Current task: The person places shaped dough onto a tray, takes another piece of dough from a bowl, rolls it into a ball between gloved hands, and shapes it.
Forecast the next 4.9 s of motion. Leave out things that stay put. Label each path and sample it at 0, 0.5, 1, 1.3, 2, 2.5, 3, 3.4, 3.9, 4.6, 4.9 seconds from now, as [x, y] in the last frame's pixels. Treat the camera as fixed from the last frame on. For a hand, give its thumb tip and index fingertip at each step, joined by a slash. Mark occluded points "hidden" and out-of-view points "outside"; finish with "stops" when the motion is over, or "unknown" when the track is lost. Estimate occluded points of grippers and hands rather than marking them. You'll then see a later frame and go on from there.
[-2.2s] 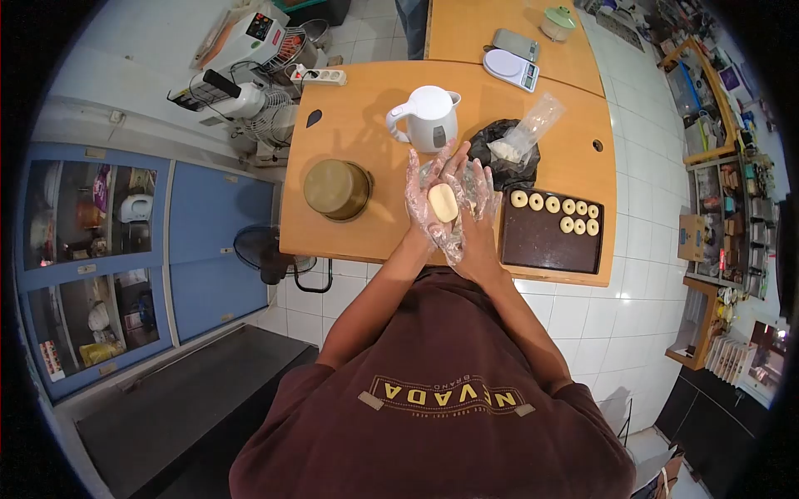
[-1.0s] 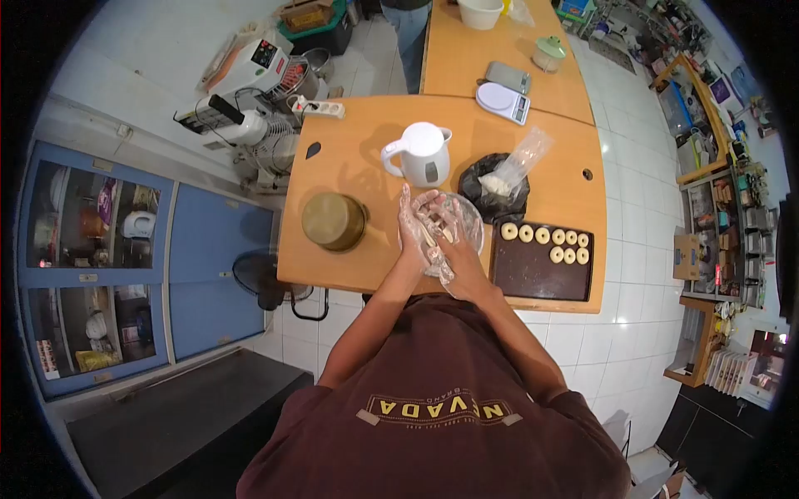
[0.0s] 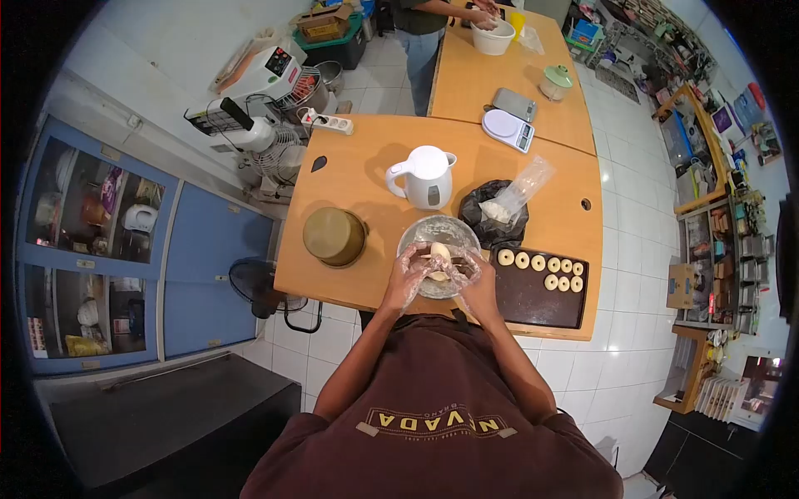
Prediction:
small piece of pale dough: [439, 253] [434, 258] [439, 269] [436, 265] [440, 274] [444, 277] [447, 275] [448, 269] [448, 263] [440, 255] [441, 256]
left hand: [434, 263]/[433, 246] [431, 267]/[429, 252] [434, 272]/[440, 259] [429, 264]/[439, 255] [436, 267]/[447, 261] [437, 265]/[445, 260] [444, 269]/[448, 263] [443, 264]/[449, 260] [438, 258]/[443, 253] [428, 250]/[435, 242] [430, 256]/[435, 246]
right hand: [446, 265]/[448, 250] [442, 272]/[445, 254] [442, 292]/[444, 251] [448, 283]/[448, 254] [457, 277]/[457, 255] [459, 272]/[460, 255] [459, 269]/[460, 254] [462, 263]/[460, 251] [459, 266]/[464, 250] [452, 267]/[453, 245] [455, 265]/[456, 245]

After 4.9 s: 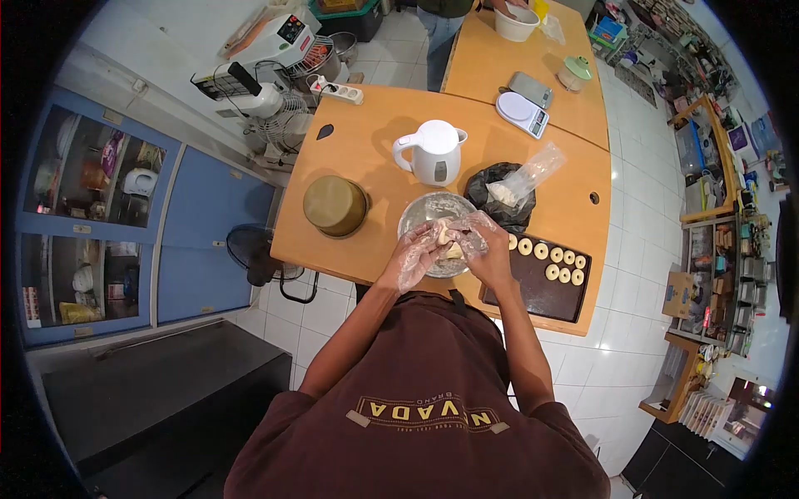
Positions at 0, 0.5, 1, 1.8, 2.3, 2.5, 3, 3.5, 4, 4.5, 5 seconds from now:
left hand: [433, 231]/[438, 222] [435, 236]/[441, 225] [432, 238]/[440, 227] [435, 250]/[440, 230] [432, 240]/[438, 231] [435, 237]/[442, 228] [430, 230]/[439, 220] [424, 226]/[441, 227] [436, 236]/[445, 221] [440, 246]/[443, 222] [437, 231]/[442, 216]

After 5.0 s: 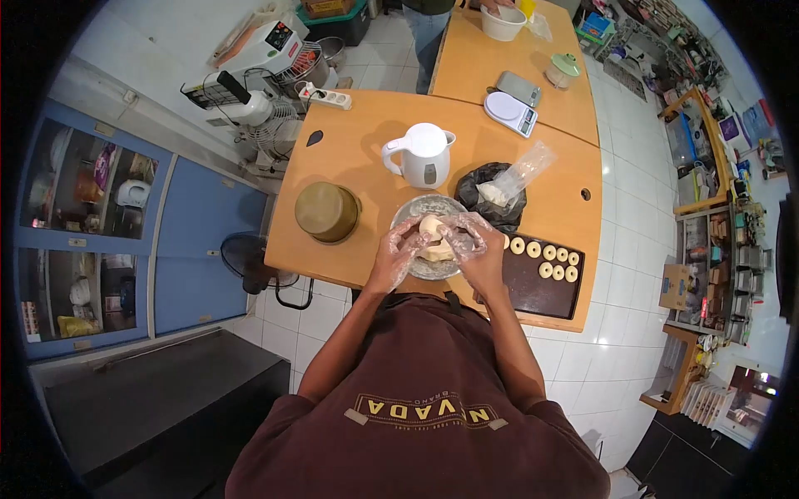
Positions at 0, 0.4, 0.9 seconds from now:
left hand: [426, 235]/[432, 219] [411, 226]/[430, 224] [415, 226]/[430, 221]

